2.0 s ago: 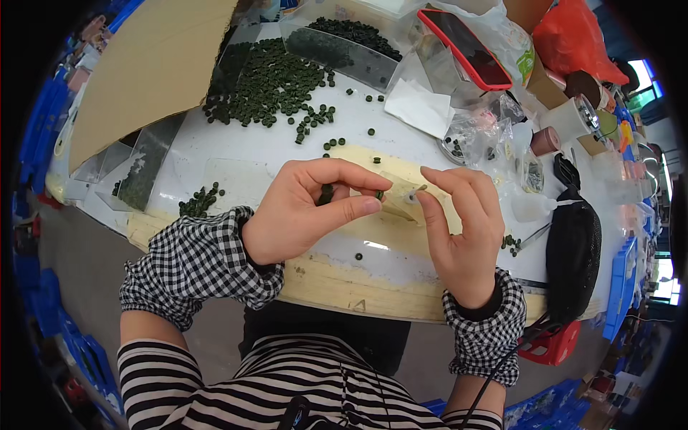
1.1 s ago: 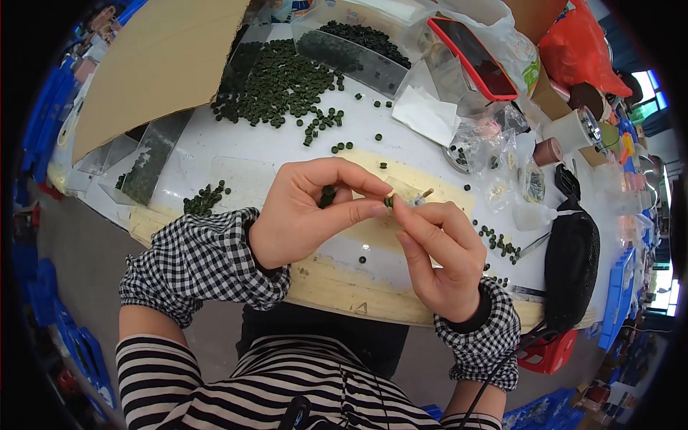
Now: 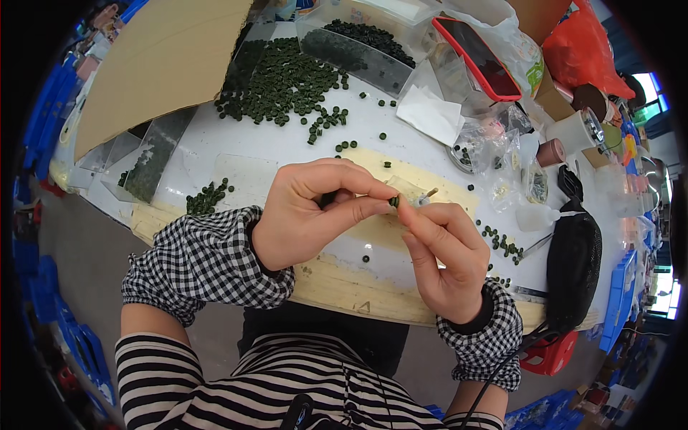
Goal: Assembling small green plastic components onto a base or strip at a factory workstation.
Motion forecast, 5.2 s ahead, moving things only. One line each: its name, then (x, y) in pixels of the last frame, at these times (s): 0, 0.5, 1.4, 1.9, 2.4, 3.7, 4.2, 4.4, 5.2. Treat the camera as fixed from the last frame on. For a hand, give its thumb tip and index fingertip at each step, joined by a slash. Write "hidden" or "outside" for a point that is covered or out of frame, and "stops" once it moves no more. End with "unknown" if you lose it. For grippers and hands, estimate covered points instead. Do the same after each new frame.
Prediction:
small green plastic ring: (393, 201) (392, 201) (391, 202) (393, 202) (396, 202) (390, 204) (382, 193) (354, 184) (349, 186)
handful of green plastic rings: (328, 199) (328, 199) (328, 199) (329, 199) (328, 202) (328, 202) (324, 179) (323, 178) (321, 171)
left hand: (372, 210)/(386, 194) (373, 209)/(387, 197) (370, 212)/(384, 199) (372, 212)/(384, 197) (374, 215)/(387, 199) (372, 214)/(384, 203) (371, 201)/(374, 192) (348, 187)/(348, 179) (337, 141)/(358, 134)

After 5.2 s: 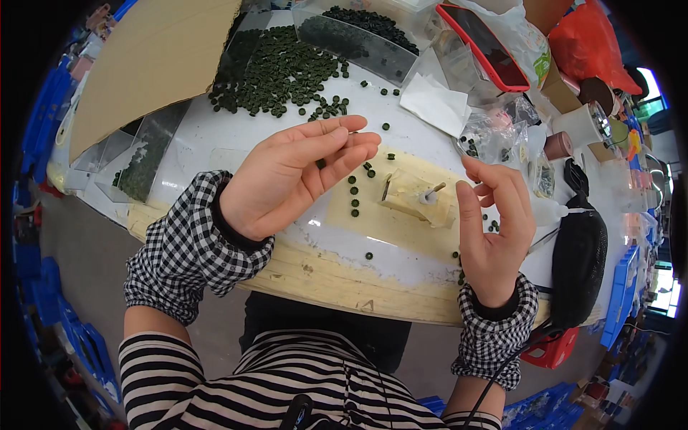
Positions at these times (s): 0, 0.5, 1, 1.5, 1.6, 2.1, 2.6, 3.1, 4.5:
thin needle applicator: (436, 188) (462, 190) (460, 223) (449, 222) (444, 222) (440, 221) (439, 221) (454, 193) (431, 188)
small green plastic ring: hidden hidden (393, 213) (402, 222) (403, 224) (403, 225) (403, 225) (398, 213) (400, 198)
handful of green plastic rings: (321, 163) (339, 196) hidden hidden hidden hidden hidden (350, 203) (333, 192)
left hand: (338, 132)/(360, 124) (367, 162)/(396, 162) (383, 197)/(408, 212) (388, 211)/(413, 211) (388, 213)/(413, 212) (387, 215)/(413, 215) (389, 214)/(415, 214) (387, 214)/(408, 203) (384, 209)/(391, 191)
right hand: (462, 187)/(469, 167) (478, 194)/(484, 185) (471, 223)/(475, 212) (459, 221)/(460, 209) (456, 220)/(457, 209) (447, 219)/(452, 212) (445, 220)/(448, 212) (466, 196)/(473, 191) (411, 233)/(407, 197)

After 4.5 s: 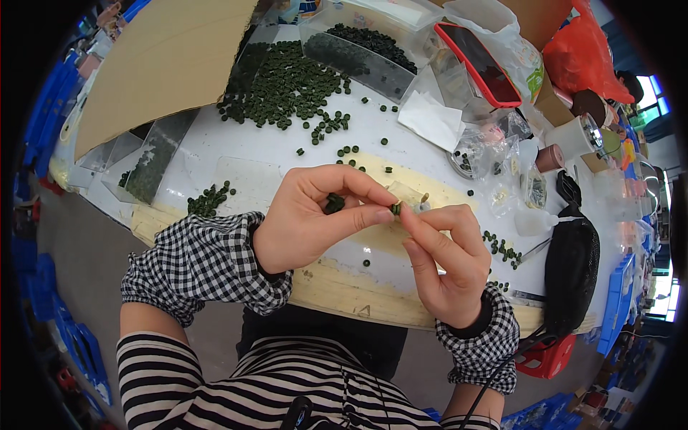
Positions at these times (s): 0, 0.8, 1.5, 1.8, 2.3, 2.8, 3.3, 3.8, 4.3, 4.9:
small green plastic ring: (396, 209) (394, 213) (394, 211) (396, 212) (397, 212) (397, 212) (399, 211) (396, 211) (394, 209) (362, 196)
left hand: (381, 218)/(388, 202) (376, 222)/(386, 210) (371, 217)/(387, 209) (372, 221)/(387, 208) (372, 219)/(384, 209) (375, 219)/(385, 208) (379, 223)/(388, 208) (375, 222)/(388, 207) (373, 219)/(388, 209) (348, 189)/(349, 177)

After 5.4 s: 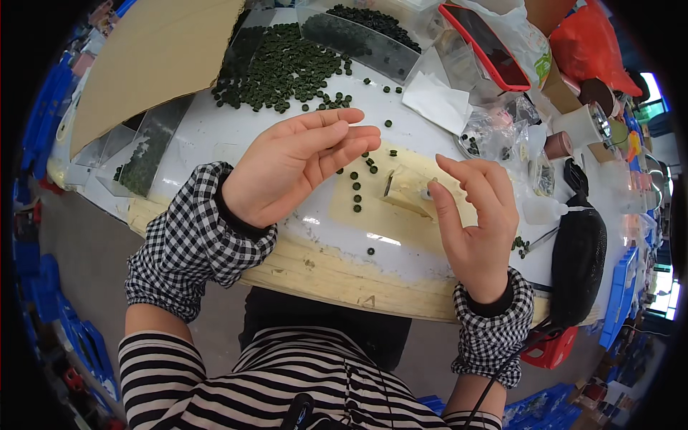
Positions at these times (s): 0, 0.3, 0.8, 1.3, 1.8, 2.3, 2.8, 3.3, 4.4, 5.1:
thin needle applicator: (433, 183) (439, 186) (468, 204) (463, 214) (450, 214) (441, 215) (438, 214) (444, 189) (430, 184) (430, 184)
small green plastic ring: hidden hidden hidden (399, 212) (402, 214) (403, 217) (403, 217) (393, 197) (398, 193) (397, 199)
handful of green plastic rings: (327, 179) (325, 175) (357, 185) (363, 202) (362, 200) (363, 202) (363, 203) (348, 188) (337, 186) (332, 193)
left hand: (337, 114)/(358, 116) (347, 127)/(378, 151) (380, 188)/(401, 187) (386, 216)/(407, 205) (387, 213)/(406, 206) (387, 218)/(401, 209) (386, 218)/(400, 210) (384, 207)/(394, 188) (380, 206)/(398, 185) (379, 209)/(396, 195)
right hand: (439, 188)/(448, 168) (444, 191)/(453, 178) (482, 206)/(485, 188) (468, 215)/(468, 197) (461, 215)/(461, 197) (453, 216)/(451, 202) (449, 215)/(450, 205) (455, 191)/(463, 183) (405, 228)/(404, 193) (403, 229)/(399, 198)

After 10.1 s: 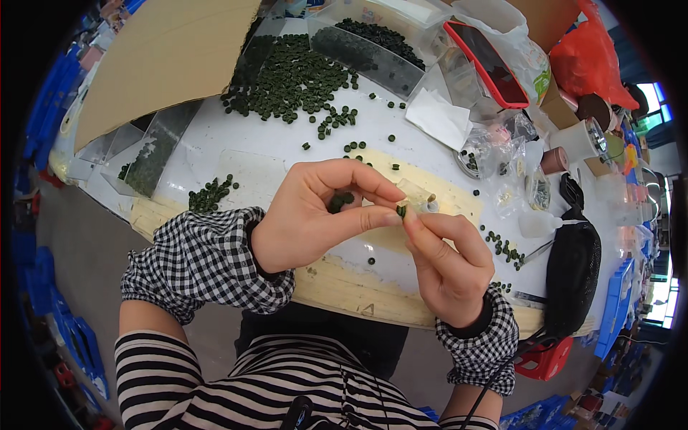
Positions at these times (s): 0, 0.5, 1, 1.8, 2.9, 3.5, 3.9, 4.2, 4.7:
thin needle applicator: (431, 199) (431, 199) (431, 199) (431, 199) (431, 199) (431, 199) (460, 207) (439, 224) (432, 224)
small green plastic ring: hidden hidden hidden hidden (348, 157) (388, 209) (393, 213) (399, 225) (401, 229)
handful of green plastic rings: (340, 201) (340, 201) (340, 204) (338, 205) (333, 182) (347, 210) (357, 229) (362, 237) (362, 240)
left hand: (387, 221)/(397, 201) (382, 231)/(389, 212) (381, 236)/(386, 220) (382, 233)/(386, 219) (345, 131)/(371, 158) (382, 194)/(397, 211) (385, 199)/(405, 210) (393, 210)/(412, 221) (394, 215)/(410, 225)
right hand: (412, 241)/(405, 211) (410, 239)/(407, 210) (409, 238)/(408, 209) (409, 240)/(408, 209) (378, 280)/(389, 272) (442, 205)/(450, 192) (461, 213)/(472, 197) (442, 223)/(445, 209) (437, 224)/(439, 211)

